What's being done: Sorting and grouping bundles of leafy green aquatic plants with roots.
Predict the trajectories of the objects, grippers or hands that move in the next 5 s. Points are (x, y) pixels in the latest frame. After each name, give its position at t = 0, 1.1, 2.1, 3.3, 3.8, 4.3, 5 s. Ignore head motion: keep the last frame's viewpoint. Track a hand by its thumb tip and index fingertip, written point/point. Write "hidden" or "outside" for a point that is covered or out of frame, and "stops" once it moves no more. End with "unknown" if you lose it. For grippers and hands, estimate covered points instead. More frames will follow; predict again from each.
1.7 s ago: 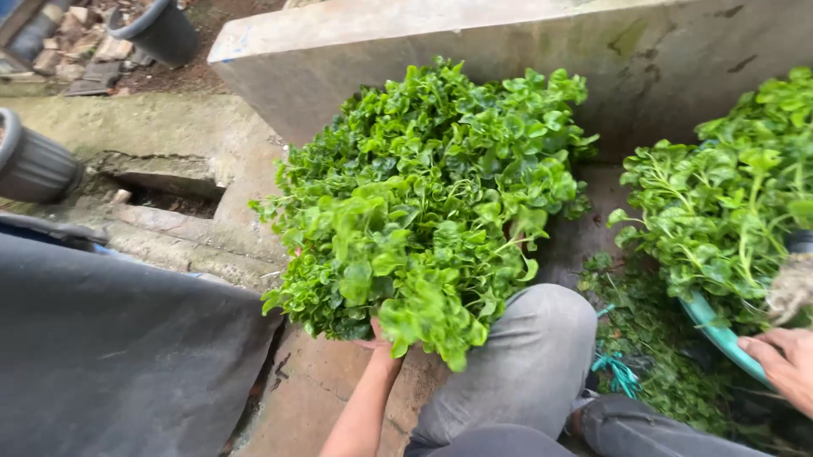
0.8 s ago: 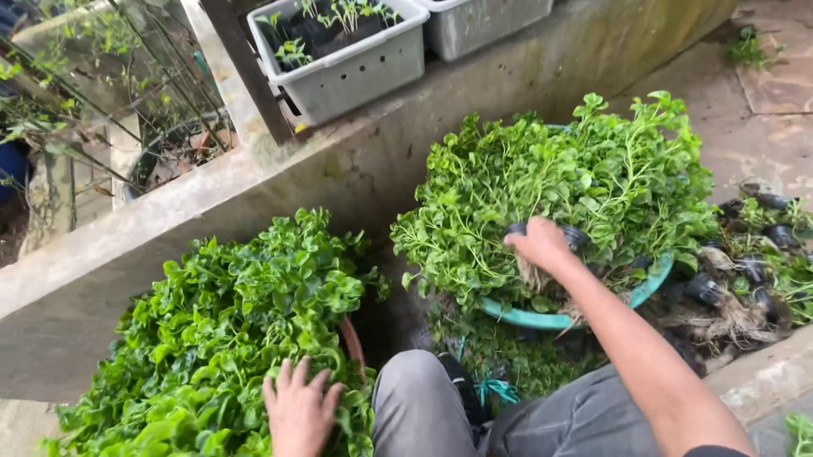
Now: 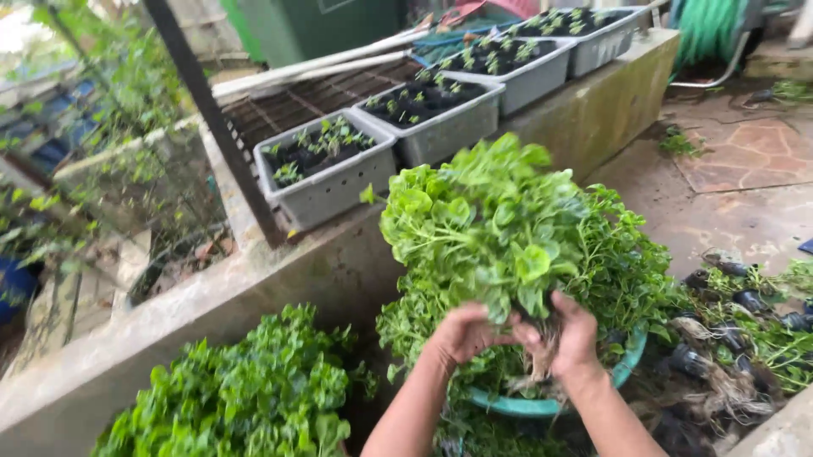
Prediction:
large watercress bundle with roots: (489, 235) (449, 272) (451, 260) (408, 262) (446, 257) (419, 258) (460, 274)
black plastic net pot: (539, 324) (504, 330) (511, 356) hidden hidden hidden hidden
left hand: (484, 306)/(509, 288) (484, 295)/(505, 298) (483, 289)/(487, 293) (452, 281)/(458, 285) (475, 285)/(486, 290) (480, 310)/(489, 296) (490, 344)/(494, 334)
right hand: (566, 292)/(525, 300) (498, 291)/(479, 303) (490, 342)/(499, 355) (482, 413)/(479, 402) (503, 320)/(510, 315) (483, 321)/(484, 314) (511, 344)/(505, 343)

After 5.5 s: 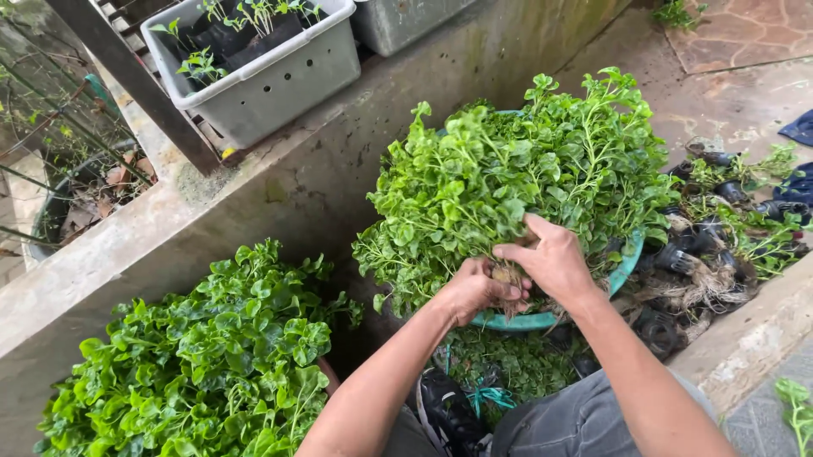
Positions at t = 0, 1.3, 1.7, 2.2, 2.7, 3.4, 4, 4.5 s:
large watercress bundle with roots: (464, 190) (489, 160) (474, 187) (478, 181) (475, 183) (502, 168) (502, 178) (514, 185)
left hand: (515, 288)/(520, 269) (504, 286)/(518, 252) (501, 277)/(512, 255) (500, 282)/(505, 263) (507, 278)/(522, 250) (508, 294)/(528, 263) (508, 308)/(529, 276) (511, 309)/(530, 282)
right hand: (500, 251)/(508, 223) (515, 253)/(516, 249) (517, 243)/(515, 238) (505, 259)/(501, 254) (527, 239)/(527, 240) (548, 240)/(542, 232) (543, 236)/(543, 227) (562, 228)/(559, 234)

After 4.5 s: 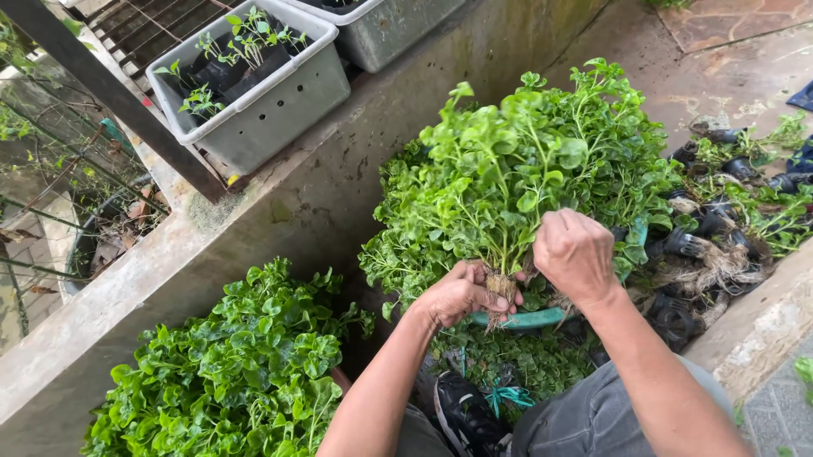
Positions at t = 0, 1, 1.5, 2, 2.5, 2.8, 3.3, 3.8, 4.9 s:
large watercress bundle with roots: (495, 184) (497, 153) (543, 154) (516, 180) (525, 168) stops
left hand: (504, 307)/(521, 278) (505, 297)/(499, 258) (511, 260)/(490, 234) (503, 276)/(499, 256) (516, 287)/(505, 254) (515, 280)/(501, 251) (503, 279)/(514, 258) (524, 274)/(525, 266) (513, 276)/(517, 258)
right hand: (547, 222)/(545, 228) (521, 223)/(517, 215) (569, 207)/(552, 197) (509, 259)/(503, 231) (516, 264)/(515, 256) (534, 279)/(531, 278) (517, 273)/(513, 266) (516, 242)/(517, 231) (521, 239)/(523, 230)

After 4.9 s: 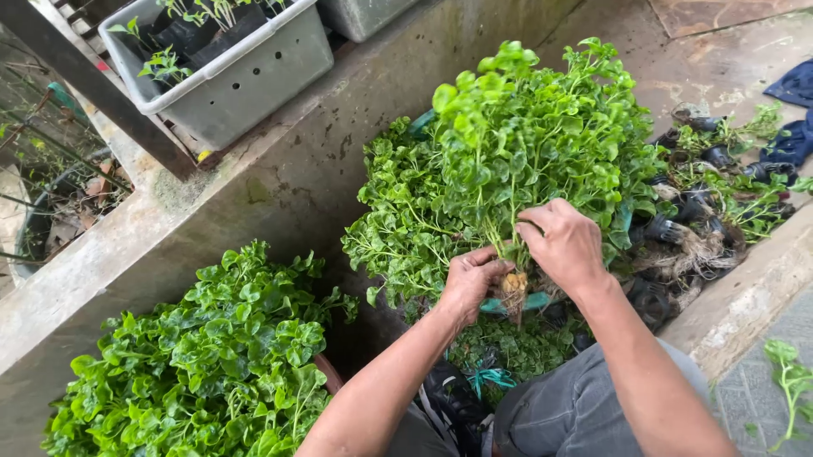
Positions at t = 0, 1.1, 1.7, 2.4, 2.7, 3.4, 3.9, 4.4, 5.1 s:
large watercress bundle with roots: (527, 159) (525, 165) (504, 174) (492, 170) (497, 162) (479, 166) (515, 165) (535, 148) (515, 143)
left hand: (510, 264)/(514, 247) (505, 262)/(508, 247) (513, 262)/(503, 267) (501, 254)/(503, 249) (505, 257)/(508, 250) (481, 242)/(484, 234) (498, 249)/(494, 242) (508, 252)/(507, 256) (505, 248)/(505, 256)
right hand: (521, 227)/(523, 217) (533, 228)/(527, 218) (530, 237)/(531, 211) (535, 254)/(534, 248) (523, 242)/(525, 219) (518, 248)/(518, 239) (510, 241)/(507, 236) (528, 234)/(534, 227) (520, 234)/(537, 216)

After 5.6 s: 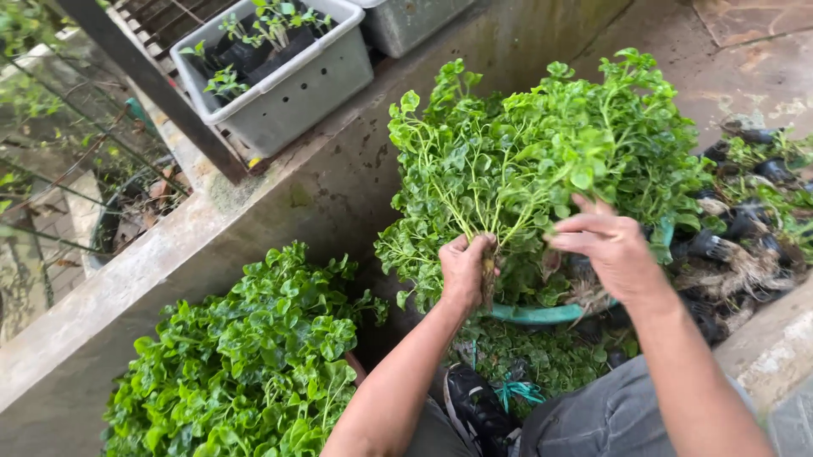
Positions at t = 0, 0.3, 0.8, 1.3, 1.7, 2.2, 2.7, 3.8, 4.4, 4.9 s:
large watercress bundle with roots: (502, 165) (476, 156) (512, 175) (498, 171) (502, 167) (518, 163) (515, 122) (477, 210) (486, 172) (655, 263)
left hand: (492, 237)/(495, 243) (486, 236)/(488, 236) (495, 243)/(500, 244) (484, 237)/(489, 241) (488, 242)/(495, 243) (514, 250)/(516, 248) (506, 239)/(505, 227) (506, 254)/(516, 256) (514, 255)/(518, 240) (497, 244)/(508, 215)
right hand: (564, 250)/(562, 237) (564, 240)/(566, 234) (529, 249)/(534, 219) (521, 265)/(522, 257) (538, 253)/(548, 235) (542, 248)/(544, 250) (532, 254)/(534, 235) (515, 286)/(524, 287) (576, 217)/(569, 208) (649, 248)/(629, 246)

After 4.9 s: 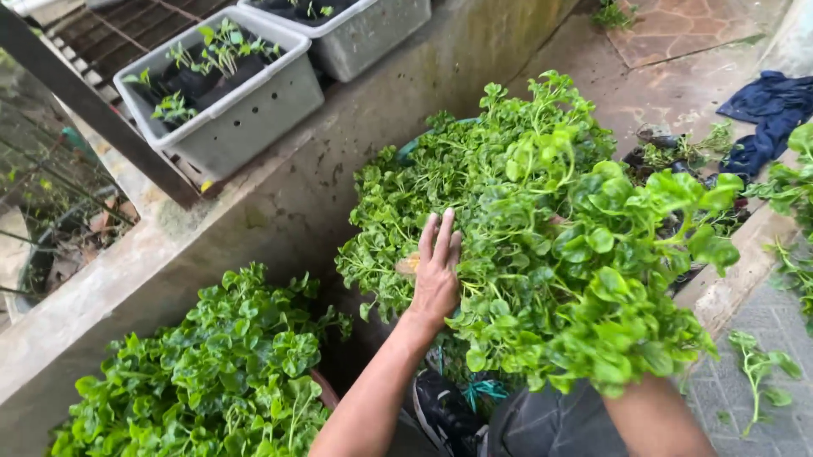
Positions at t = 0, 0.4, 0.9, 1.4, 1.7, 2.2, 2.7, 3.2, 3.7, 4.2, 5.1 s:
large watercress bundle with roots: (591, 260) (536, 228) (410, 190) (368, 248) (368, 214) (204, 235) (280, 232) (403, 208) (359, 279) stops
slender watercress bundle with roots: hidden hidden (527, 179) (527, 179) (527, 179) (527, 179) (519, 153) (544, 151) (448, 161) (406, 182) (375, 173)
black plastic net pot: (512, 257) (512, 257) (512, 257) (512, 257) (512, 257) (512, 257) (539, 209) (576, 215) (508, 263) (509, 275) hidden
left hand: (450, 256)/(457, 228) (464, 271)/(464, 252) (478, 265)/(467, 261) (441, 271)/(450, 247) (419, 256)/(444, 245) (330, 254)/(332, 239) (364, 248)/(362, 232) (431, 247)/(398, 249) (509, 228)/(502, 215) (491, 223)/(473, 219) (441, 205)/(421, 196)
right hand: (588, 247)/(571, 246) (573, 227)/(556, 234) (456, 313)/(455, 307) (447, 289)/(444, 258) (448, 294)/(442, 261) (509, 226)/(513, 219) (535, 208)/(551, 191) (579, 213)/(570, 197) (503, 255)/(500, 238) (489, 268)/(515, 232) (477, 273)/(474, 251)

